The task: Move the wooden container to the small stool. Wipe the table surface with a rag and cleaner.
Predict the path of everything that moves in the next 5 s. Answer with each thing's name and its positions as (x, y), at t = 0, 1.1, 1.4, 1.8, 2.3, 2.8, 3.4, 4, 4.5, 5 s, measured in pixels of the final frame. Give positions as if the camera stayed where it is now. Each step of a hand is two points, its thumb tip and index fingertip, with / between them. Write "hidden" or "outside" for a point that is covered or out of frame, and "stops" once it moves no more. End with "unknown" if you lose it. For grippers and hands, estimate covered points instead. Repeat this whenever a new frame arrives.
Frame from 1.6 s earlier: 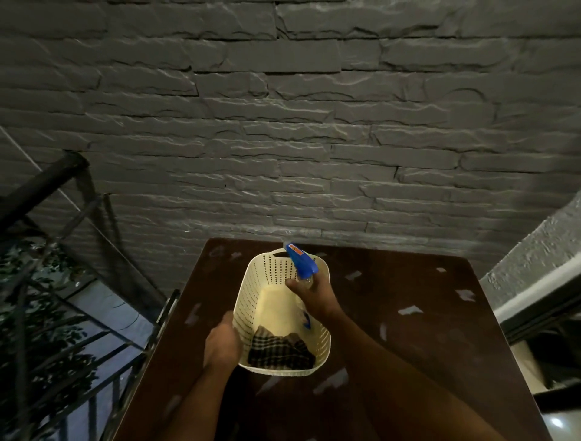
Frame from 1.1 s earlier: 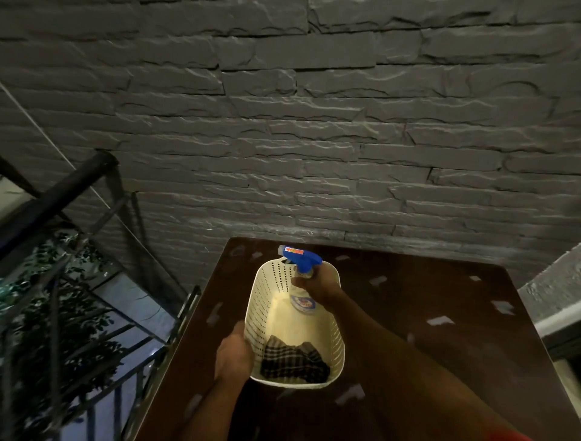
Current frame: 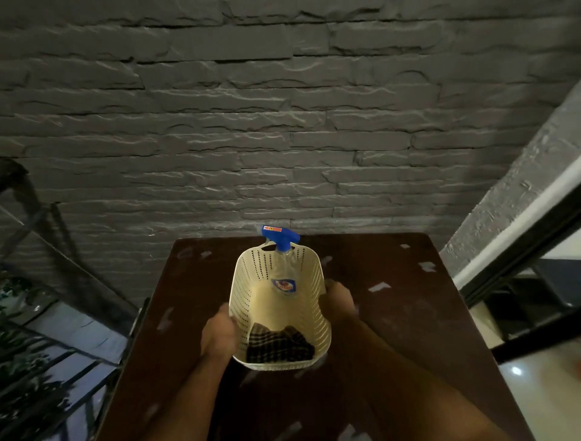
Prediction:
cream perforated plastic basket: (280, 309) (430, 344) (433, 338) stops
clear spray bottle with blue trigger: (283, 266) (283, 266) (283, 266) (428, 296) (435, 288) (390, 230) (257, 320) (243, 315) (235, 319) (228, 314)
checkered rag: (279, 346) (279, 346) (279, 346) (426, 387) (437, 358) (338, 282) (179, 309) (176, 297) (178, 286) (177, 264)
left hand: (235, 313)/(234, 310) (400, 353)/(389, 340) (439, 342)/(437, 330) (434, 397)/(426, 366) (456, 372)/(445, 348) (347, 295)/(359, 293) (156, 313)/(168, 309) (159, 283)/(174, 281) (162, 268)/(172, 270) (162, 248)/(164, 248)
right hand: (325, 295)/(319, 292) (494, 337)/(487, 326) (480, 311)/(488, 277) (457, 306)/(461, 279) (458, 284)/(457, 276) (402, 221)/(405, 212) (195, 294)/(201, 281) (186, 275)/(196, 260) (179, 267)/(191, 259) (179, 257)/(193, 258)

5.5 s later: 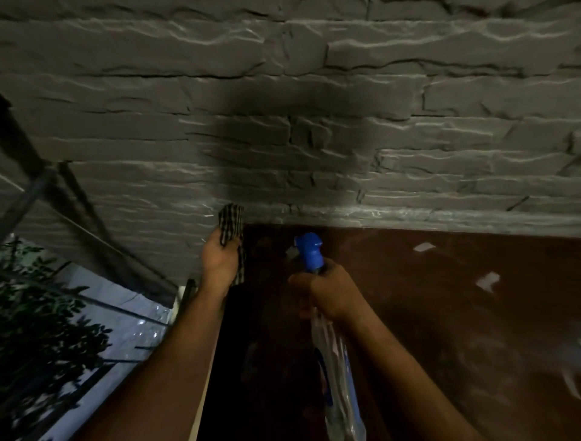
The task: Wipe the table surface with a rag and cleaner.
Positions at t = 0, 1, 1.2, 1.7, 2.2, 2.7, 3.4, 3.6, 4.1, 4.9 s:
clear spray bottle with blue trigger: (330, 350) (341, 341) (345, 347) (349, 355) (346, 375) (340, 418) outside outside outside outside
checkered rag: (232, 241) (280, 256) (266, 240) (293, 255) (279, 246) (264, 264) (256, 279) (269, 323) (259, 294) (268, 339)
left hand: (233, 238)/(230, 228) (298, 272)/(297, 253) (274, 245)/(265, 231) (294, 265)/(295, 249) (287, 259)/(285, 241) (271, 274)/(270, 256) (257, 290)/(257, 269) (285, 348)/(292, 324) (267, 315)/(268, 292) (273, 351)/(280, 324)
right hand: (288, 281)/(299, 275) (308, 265)/(315, 264) (310, 271)/(316, 272) (317, 280)/(320, 279) (308, 296)/(312, 291) (296, 333)/(300, 323) (289, 366)/(294, 352) (292, 374)/(295, 361) (293, 388)/(296, 370) (301, 419)/(301, 398)

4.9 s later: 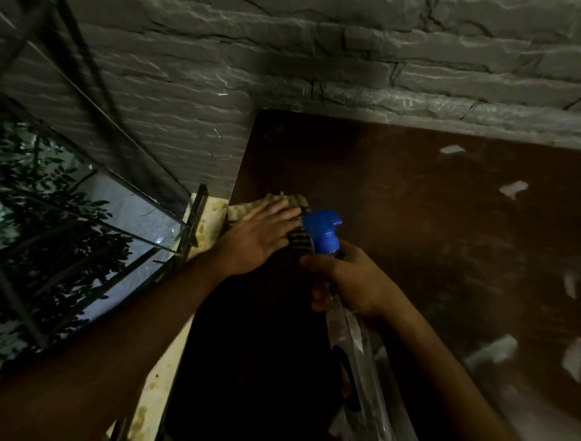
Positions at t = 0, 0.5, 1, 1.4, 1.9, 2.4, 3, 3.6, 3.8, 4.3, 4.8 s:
clear spray bottle with blue trigger: (349, 335) (353, 355) (353, 381) (332, 418) outside outside outside outside outside outside outside
checkered rag: (275, 216) (256, 229) (264, 222) (273, 247) (244, 261) (236, 275) (236, 337) (238, 363) (226, 330) (237, 386) (267, 437)
left hand: (279, 226)/(288, 206) (266, 243)/(273, 217) (280, 253)/(284, 231) (281, 277)/(291, 252) (254, 280)/(263, 252) (252, 299)/(255, 270) (246, 350)/(252, 314) (239, 371)/(247, 337) (243, 363)/(249, 330) (264, 424)/(277, 398) outside/(282, 406)
right hand: (301, 264)/(303, 253) (300, 284)/(301, 274) (299, 309)/(301, 301) (282, 340)/(284, 325) (283, 393)/(291, 378) (293, 410)/(301, 396) outside/(294, 421) outside outside outside outside/(282, 440)

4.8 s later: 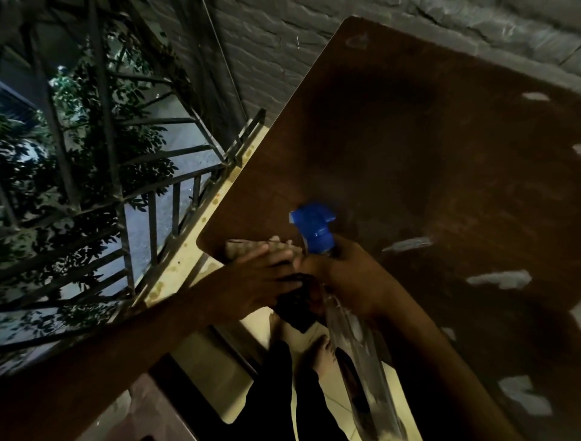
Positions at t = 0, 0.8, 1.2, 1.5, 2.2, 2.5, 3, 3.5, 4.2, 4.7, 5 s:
clear spray bottle with blue trigger: (349, 329) (377, 303) (409, 274) (406, 224) (417, 138) (445, 115) (459, 127) (477, 145) (471, 164) (469, 180) (469, 183)
checkered rag: (277, 273) (290, 177) (307, 144) (331, 107) (377, 51) (403, 48) (429, 52) (436, 55) (441, 82) (439, 101) (435, 108)
left hand: (277, 277)/(295, 256) (306, 196)/(313, 175) (328, 172)/(333, 154) (339, 117)/(342, 103) (391, 55)/(392, 43) (414, 54)/(410, 43) (443, 72)/(441, 67) (442, 65)/(452, 48) (447, 82)/(460, 71) (446, 107)/(463, 98) (441, 103)/(456, 94)
right hand: (294, 264)/(296, 253) (343, 225)/(348, 222) (381, 182)/(385, 184) (385, 144)/(385, 150) (416, 58)/(420, 69) (451, 36)/(461, 44) (464, 50)/(459, 67) (484, 68)/(480, 80) (468, 95)/(466, 104) (463, 113)/(462, 119) (463, 117)/(462, 123)

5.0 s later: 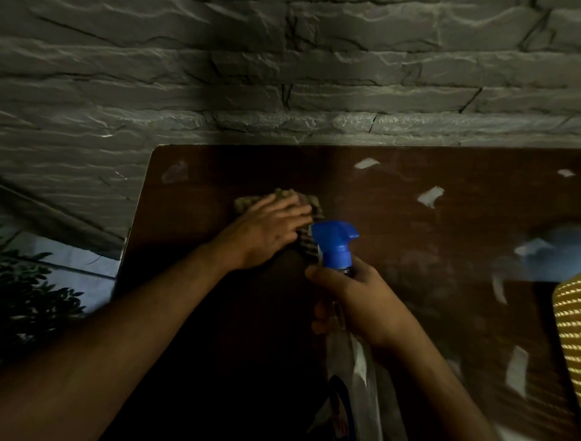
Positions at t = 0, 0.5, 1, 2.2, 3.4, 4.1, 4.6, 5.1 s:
clear spray bottle with blue trigger: (348, 356) (340, 387) (356, 425) outside outside outside outside outside
checkered rag: (286, 214) (270, 233) (265, 243) (258, 257) (247, 339) (257, 366) (255, 411) (264, 409)
left hand: (289, 211)/(298, 191) (283, 242)/(295, 219) (272, 249)/(281, 225) (270, 264)/(278, 238) (259, 351)/(270, 315) (282, 396)/(289, 353) outside/(279, 390) outside/(307, 403)
right hand: (304, 273)/(309, 264) (295, 293)/(300, 280) (300, 333)/(304, 313) (289, 417)/(295, 397) outside/(281, 439) outside outside outside

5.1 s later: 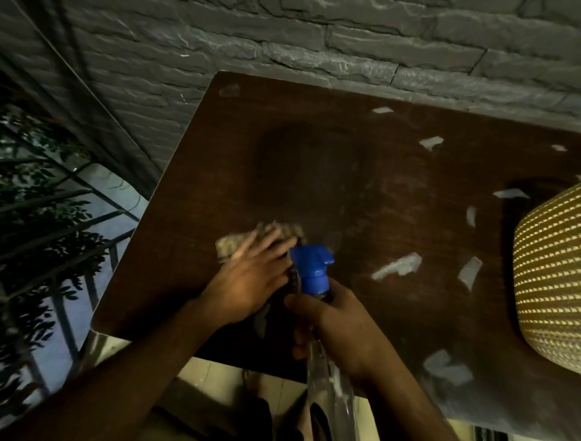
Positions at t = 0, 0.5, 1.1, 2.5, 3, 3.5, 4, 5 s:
clear spray bottle with blue trigger: (329, 377) (329, 391) (327, 404) (329, 373) (341, 377) (350, 361) (362, 349) (370, 231)
checkered rag: (265, 246) (275, 236) (264, 254) (261, 311) (267, 283) (255, 228) (282, 214) (309, 125)
left hand: (285, 275)/(297, 255) (285, 270)/(295, 250) (279, 291)/(291, 271) (282, 355)/(298, 326) (289, 311)/(300, 281) (268, 242)/(273, 220) (298, 226)/(299, 205) (324, 128)/(319, 116)
right hand: (287, 301)/(288, 291) (286, 313)/(285, 302) (281, 324)/(282, 315) (292, 288)/(296, 278) (307, 291)/(308, 283) (316, 282)/(318, 271) (329, 271)/(330, 260) (347, 170)/(349, 171)

